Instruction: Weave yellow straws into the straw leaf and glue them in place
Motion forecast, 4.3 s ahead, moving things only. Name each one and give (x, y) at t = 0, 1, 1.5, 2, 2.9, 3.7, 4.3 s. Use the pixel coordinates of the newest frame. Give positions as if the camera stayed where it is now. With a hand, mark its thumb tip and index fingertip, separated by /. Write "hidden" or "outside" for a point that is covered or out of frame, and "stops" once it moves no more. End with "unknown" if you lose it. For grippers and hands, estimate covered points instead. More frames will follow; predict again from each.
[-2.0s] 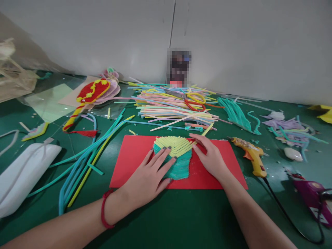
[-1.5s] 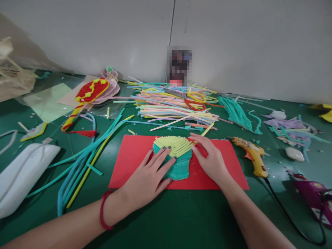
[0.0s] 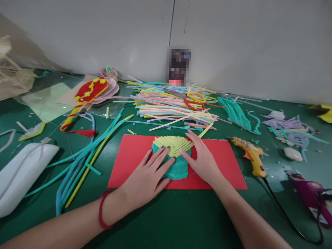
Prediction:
right hand: (181, 151)/(184, 133) (191, 145)/(188, 134) (188, 149)/(186, 134) (187, 150)/(185, 134) (187, 148)/(184, 135) (185, 150)/(183, 134) (190, 145)/(185, 134)

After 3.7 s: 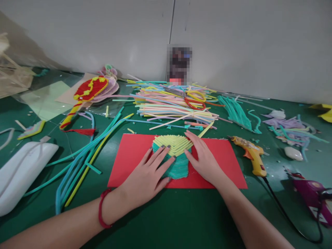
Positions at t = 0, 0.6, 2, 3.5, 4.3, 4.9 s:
right hand: (186, 150)/(183, 133) (190, 144)/(185, 133) unknown

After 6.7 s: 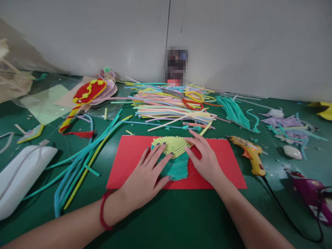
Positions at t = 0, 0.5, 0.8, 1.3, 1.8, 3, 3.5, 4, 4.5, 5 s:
left hand: (168, 174)/(172, 155) (178, 188)/(177, 165) (174, 180)/(174, 159) (175, 181)/(172, 159) (170, 177)/(161, 153) (164, 165)/(162, 147) (160, 163)/(161, 145) (156, 160)/(162, 144) (159, 161)/(159, 143) (120, 125)/(122, 127)
right hand: (187, 148)/(183, 139) (182, 161)/(176, 144) (180, 166)/(173, 148) (180, 165)/(174, 147) (175, 170)/(165, 155) (181, 156)/(173, 143) (195, 140)/(191, 138) (197, 140)/(197, 134) (198, 138)/(195, 137) (198, 140)/(193, 139)

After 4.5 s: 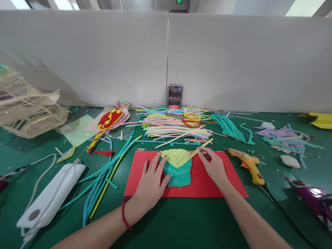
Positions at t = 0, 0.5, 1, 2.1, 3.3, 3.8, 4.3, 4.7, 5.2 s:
long pale yellow pipe cleaner: hidden hidden hidden hidden hidden (172, 123) (182, 84) (173, 138) (236, 165)
left hand: (167, 174)/(167, 157) (135, 143)/(136, 145) (134, 138)/(136, 135) (182, 130)/(182, 129) (181, 134)/(178, 129) (178, 123)/(177, 123) (176, 98)/(178, 89) (174, 131)/(181, 118) (188, 173)/(195, 171)
right hand: (199, 151)/(197, 150) (199, 153)/(195, 152) (199, 153)/(194, 152) (199, 153)/(193, 152) (199, 153)/(193, 152) (198, 153)/(193, 152) (199, 153)/(193, 152) (194, 160)/(189, 152) (212, 153)/(207, 149)

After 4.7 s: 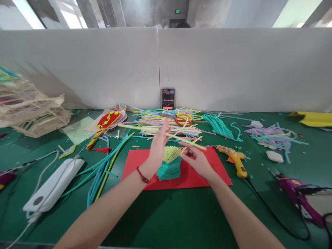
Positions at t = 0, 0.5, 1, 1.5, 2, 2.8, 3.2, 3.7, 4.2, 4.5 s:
long pale yellow pipe cleaner: (162, 134) (215, 156) (196, 149) (200, 150) (205, 152) (196, 151) (195, 151) (206, 144) (182, 156) (179, 160)
cream pipe cleaner: (173, 136) (173, 136) (173, 136) (173, 136) (173, 136) (171, 135) (166, 126) hidden hidden hidden
left hand: (162, 128)/(169, 117) (175, 166)/(182, 165) (157, 145)/(159, 141) (156, 151)/(160, 147) (158, 151)/(161, 147) (156, 146)/(158, 137) (154, 128)/(156, 127) (152, 143)/(155, 138) (157, 150)/(161, 147) (163, 153)/(165, 161)
right hand: (181, 154)/(178, 148) (195, 147)/(191, 144) (190, 147)/(186, 146) (197, 145)/(186, 146) (193, 146)/(190, 142) (195, 146)/(193, 146) (194, 146)/(193, 146) (204, 143)/(203, 137) (188, 159)/(181, 156) (181, 164)/(176, 160)

